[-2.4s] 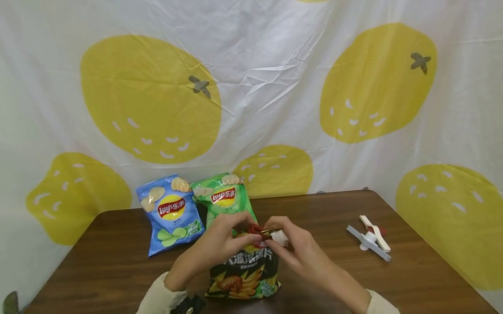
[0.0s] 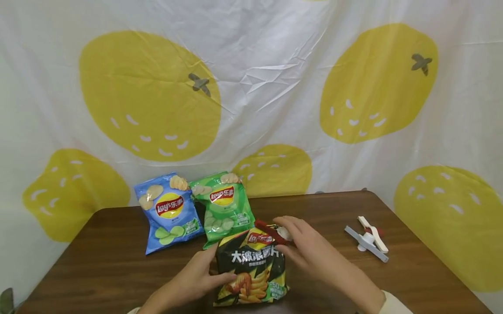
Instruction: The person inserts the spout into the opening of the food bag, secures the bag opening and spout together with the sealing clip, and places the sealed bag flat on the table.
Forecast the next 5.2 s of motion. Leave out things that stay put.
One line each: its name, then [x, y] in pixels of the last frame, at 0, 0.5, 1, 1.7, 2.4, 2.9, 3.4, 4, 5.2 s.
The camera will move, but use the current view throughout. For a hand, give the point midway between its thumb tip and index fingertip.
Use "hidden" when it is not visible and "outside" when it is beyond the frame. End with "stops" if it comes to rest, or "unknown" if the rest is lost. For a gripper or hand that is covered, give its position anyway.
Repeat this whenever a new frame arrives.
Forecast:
black Lay's chip bag: [251, 268] [254, 269] [254, 266] [291, 221] [300, 204] [303, 217] [299, 216] [310, 215] [310, 215]
red sealing clip: [272, 233] [283, 237] [282, 236] [314, 193] [316, 179] [317, 194] [317, 195] stops
white capped spout: [283, 232] [289, 233] [287, 230] [319, 187] [320, 174] [318, 190] [319, 190] stops
left hand: [241, 252] [244, 254] [243, 249] [270, 216] [286, 218] [291, 231] [272, 233] [211, 215] [222, 226]
right hand: [278, 231] [285, 272] [283, 266] [316, 219] [321, 199] [325, 210] [306, 209] [253, 219] [257, 227]

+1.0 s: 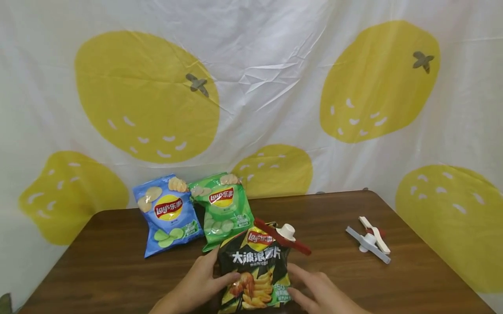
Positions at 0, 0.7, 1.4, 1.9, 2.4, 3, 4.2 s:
black Lay's chip bag: [254, 269] [291, 223] [300, 205] [304, 218] [300, 218] [311, 216] [311, 216]
red sealing clip: [282, 238] [315, 194] [317, 179] [318, 195] [318, 196] [320, 199] [320, 199]
white capped spout: [287, 232] [319, 188] [320, 175] [318, 190] [319, 191] stops
left hand: [243, 251] [270, 218] [286, 219] [292, 232] [272, 235] [211, 217] [221, 228]
right hand: [283, 269] [317, 220] [321, 200] [326, 210] [307, 210] [253, 220] [257, 228]

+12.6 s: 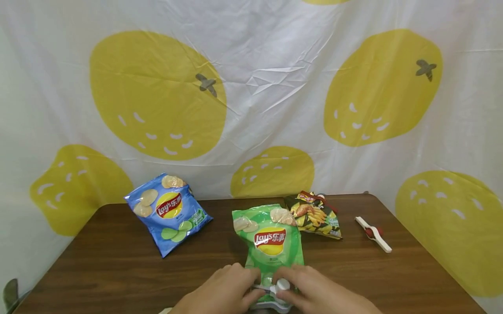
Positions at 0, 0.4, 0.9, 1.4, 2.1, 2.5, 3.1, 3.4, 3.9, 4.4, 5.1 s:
green Lay's chip bag: [270, 249] [270, 249] [274, 240] [273, 237] [273, 237] [274, 238] [266, 218] [261, 224] [257, 233] [257, 234] [254, 244]
white capped spout: [281, 285] [275, 299] [276, 284] [276, 279] [313, 213] [301, 230] [295, 223] [288, 226] [295, 226] [292, 208] [281, 216]
left hand: [265, 287] [264, 299] [261, 279] [253, 275] [252, 217] [249, 198] [239, 189] [244, 187] [250, 199] [252, 200] [274, 212]
right hand: [274, 284] [270, 298] [274, 281] [274, 273] [313, 205] [302, 218] [295, 215] [288, 221] [295, 216] [295, 202] [281, 210]

